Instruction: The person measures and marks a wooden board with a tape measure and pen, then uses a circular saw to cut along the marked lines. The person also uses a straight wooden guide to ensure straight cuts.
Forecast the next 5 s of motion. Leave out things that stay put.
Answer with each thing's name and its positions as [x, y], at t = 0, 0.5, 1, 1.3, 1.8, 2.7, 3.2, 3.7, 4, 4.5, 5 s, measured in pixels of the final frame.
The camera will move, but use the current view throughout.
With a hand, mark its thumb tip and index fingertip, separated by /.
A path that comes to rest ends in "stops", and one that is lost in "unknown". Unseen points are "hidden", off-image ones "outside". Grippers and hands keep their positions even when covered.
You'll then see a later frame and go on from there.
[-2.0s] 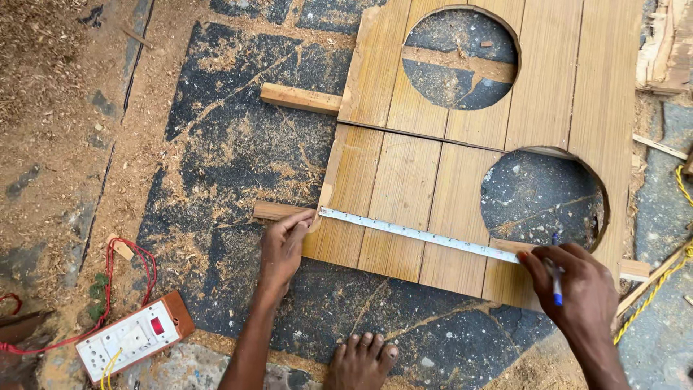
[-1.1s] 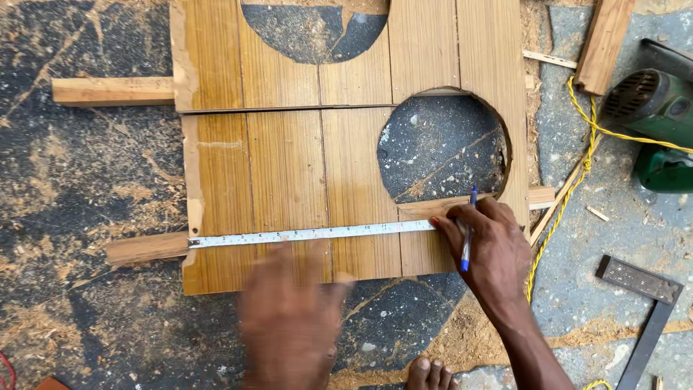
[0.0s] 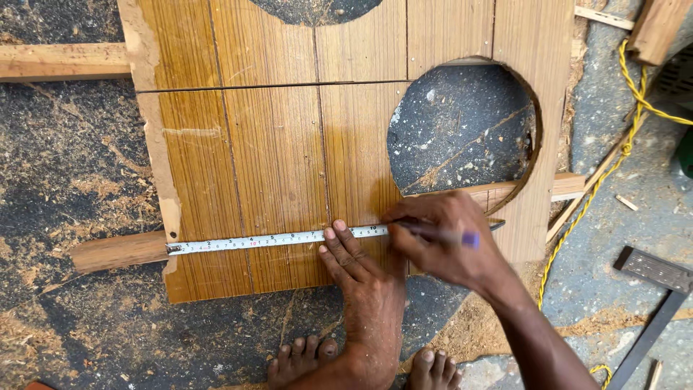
white tape measure: [292, 238] [292, 243] [288, 245] [289, 244] [289, 241] [296, 220] [397, 286] [532, 374] stops
blue ballpoint pen: [435, 232] [423, 227] [419, 227] [420, 225] [420, 222] [434, 230] [454, 344] [579, 230] [571, 214] [537, 259] [593, 373]
wooden board with two round holes: [352, 76] [352, 76] [352, 76] [352, 76] [352, 76] [352, 76] [352, 76] [384, 42] [380, 21] [371, 100] [372, 89]
left hand: [377, 270]/[368, 233] [383, 268]/[381, 228] [384, 268]/[380, 228] [386, 266]/[381, 227] [386, 263]/[382, 224] [371, 253]/[394, 206] [314, 354]/[292, 309] [124, 7]/[144, 46] [122, 8]/[140, 33] [133, 71]/[148, 80] [152, 112]/[176, 109]
right hand: [399, 223]/[386, 215] [398, 232]/[385, 223] [393, 233]/[384, 223] [391, 230]/[383, 222] [393, 226]/[385, 219] [417, 231]/[416, 202] [437, 348]/[440, 320] [546, 212]/[575, 205] [565, 181]/[561, 198] [549, 223]/[538, 228] [592, 339]/[624, 353]

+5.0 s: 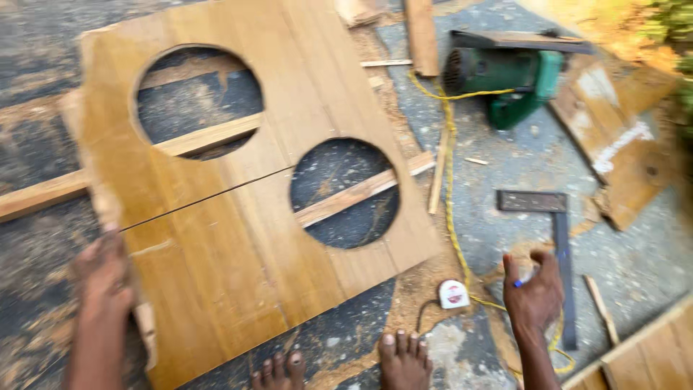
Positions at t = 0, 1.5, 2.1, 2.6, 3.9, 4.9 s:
blue ballpoint pen: [521, 282] [440, 30] [411, 158] [381, 125] outside [349, 386]
wooden board with two round holes: [260, 168] [281, 202] stops
long flat wooden guide plank: [421, 35] outside [349, 85] [364, 91] [265, 241] [274, 230]
left hand: [130, 242]/[146, 237] outside [235, 230]/[226, 217] [231, 284]/[181, 261] [241, 259]/[205, 239] [285, 239]/[237, 207]
right hand: [503, 256]/[529, 255] [424, 34]/[448, 20] [377, 148]/[387, 137] [362, 139]/[384, 125] outside [331, 363]/[333, 369]

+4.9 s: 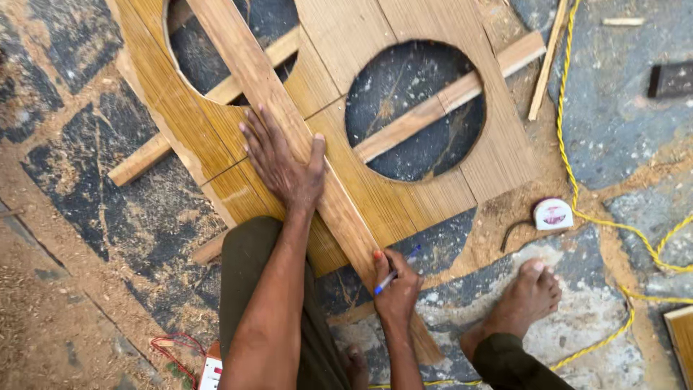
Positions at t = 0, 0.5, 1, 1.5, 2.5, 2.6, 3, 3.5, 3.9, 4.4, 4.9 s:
blue ballpoint pen: [394, 274] [398, 281] [402, 281] [402, 281] [397, 266] [399, 268] [400, 266] [400, 265] [390, 267] [397, 259] [395, 270]
long flat wooden guide plank: [298, 141] [298, 139] [297, 142] [297, 137] [299, 158] [304, 161] [305, 165] [302, 167] [297, 161] [292, 116] [289, 118]
reddish wooden support batten: [376, 145] [376, 145] [376, 145] [376, 145] [376, 145] [376, 145] [372, 140] [391, 158] [379, 168] stops
left hand: [319, 140]/[258, 111] [326, 144]/[268, 110] [326, 147]/[270, 112] [323, 146]/[268, 111] [287, 149]/[236, 114] [236, 168]/[220, 140] [235, 266]/[209, 238] [237, 263]/[215, 249] [167, 277]/[149, 254] [295, 137]/[267, 107] [320, 145]/[264, 108]

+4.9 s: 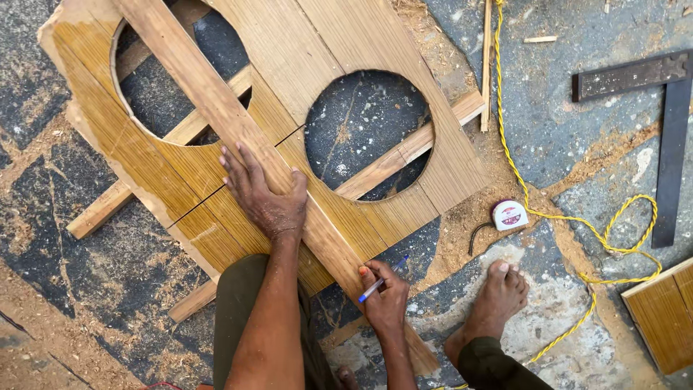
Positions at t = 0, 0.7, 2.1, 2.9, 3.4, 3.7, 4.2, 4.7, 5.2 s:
blue ballpoint pen: [381, 281] [371, 287] [369, 287] [374, 281] [373, 284] [368, 287] [361, 287] [394, 283] [426, 277]
long flat wooden guide plank: [260, 149] [259, 151] [260, 155] [260, 153] [259, 154] [256, 156] [252, 146] [241, 151] [218, 124]
left hand: [294, 170]/[235, 141] [294, 172]/[235, 144] [292, 174]/[237, 145] [294, 175]/[239, 144] [293, 174]/[238, 144] [291, 174]/[236, 145] [283, 174]/[248, 151] [281, 185]/[247, 159] [281, 190]/[249, 165]
right hand: [360, 267]/[364, 267] [361, 267]/[361, 270] [361, 270]/[359, 275] [361, 269]/[358, 276] [361, 269]/[358, 274] [360, 271]/[358, 274] [357, 266]/[355, 271] [405, 268]/[407, 265] [604, 38]/[546, 37]

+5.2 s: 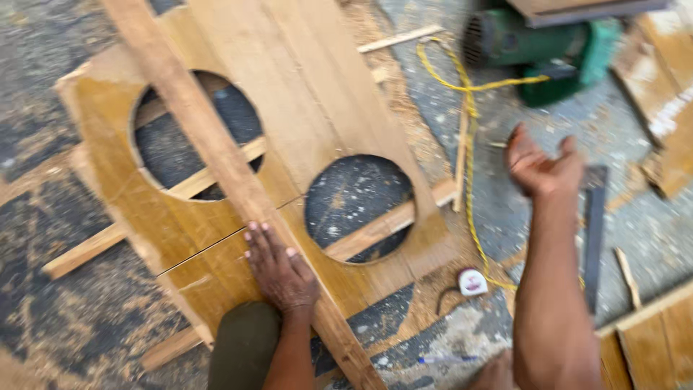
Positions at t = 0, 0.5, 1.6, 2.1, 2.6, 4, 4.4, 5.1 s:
long flat wooden guide plank: [238, 184] [260, 181] [266, 209] [265, 209] [265, 207] [260, 206] stops
green circular saw with yellow cord: [541, 43] [538, 24] [432, 346] [433, 342] [430, 333] [396, 282] [385, 262] [368, 227]
left hand: [291, 250]/[263, 224] [297, 243]/[275, 216] [298, 248]/[271, 222] [299, 249]/[272, 223] [298, 249]/[272, 224] [296, 250]/[272, 224] [294, 249]/[273, 223] [297, 249]/[278, 224]
right hand: [574, 140]/[528, 132] [588, 110]/[568, 104] outside/[444, 383] outside/[441, 381] [426, 389]/[437, 371] [393, 329]/[400, 316] [382, 305]/[389, 295] [365, 269]/[371, 257]

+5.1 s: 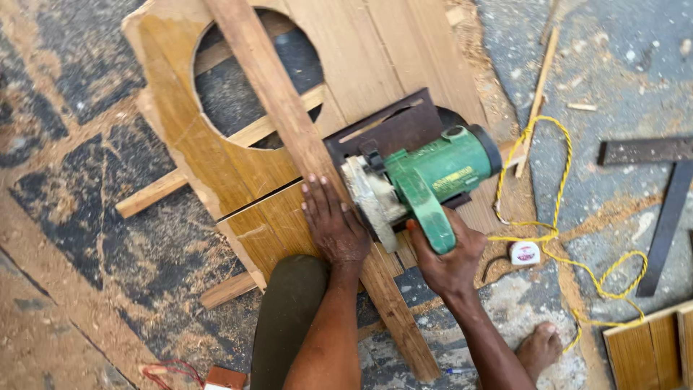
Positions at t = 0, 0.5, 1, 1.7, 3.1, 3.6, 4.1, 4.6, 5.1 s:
wooden board with two round holes: [341, 97] [341, 97] [341, 97] [341, 97] [331, 70] [331, 57] [327, 60] [378, 57] outside
long flat wooden guide plank: [305, 149] [315, 162] [315, 155] [303, 144] [297, 138] [295, 122] [292, 118] [299, 130] [296, 127]
green circular saw with yellow cord: [422, 179] [344, 208] [303, 197] [611, 12] outside stops
left hand: [340, 200]/[322, 173] [345, 208]/[322, 179] [346, 206]/[321, 177] [334, 194]/[314, 165] [332, 191]/[312, 164] [335, 192]/[316, 164] [332, 187]/[312, 161] [336, 193]/[317, 165] [334, 193]/[314, 166]
right hand: [414, 222]/[420, 211] [419, 211]/[426, 202] [408, 178]/[410, 168] [647, 31]/[647, 34] [490, 97]/[517, 113] [457, 146]/[488, 128] [436, 210]/[416, 147] [375, 111]/[371, 18] [331, 64]/[329, 33]

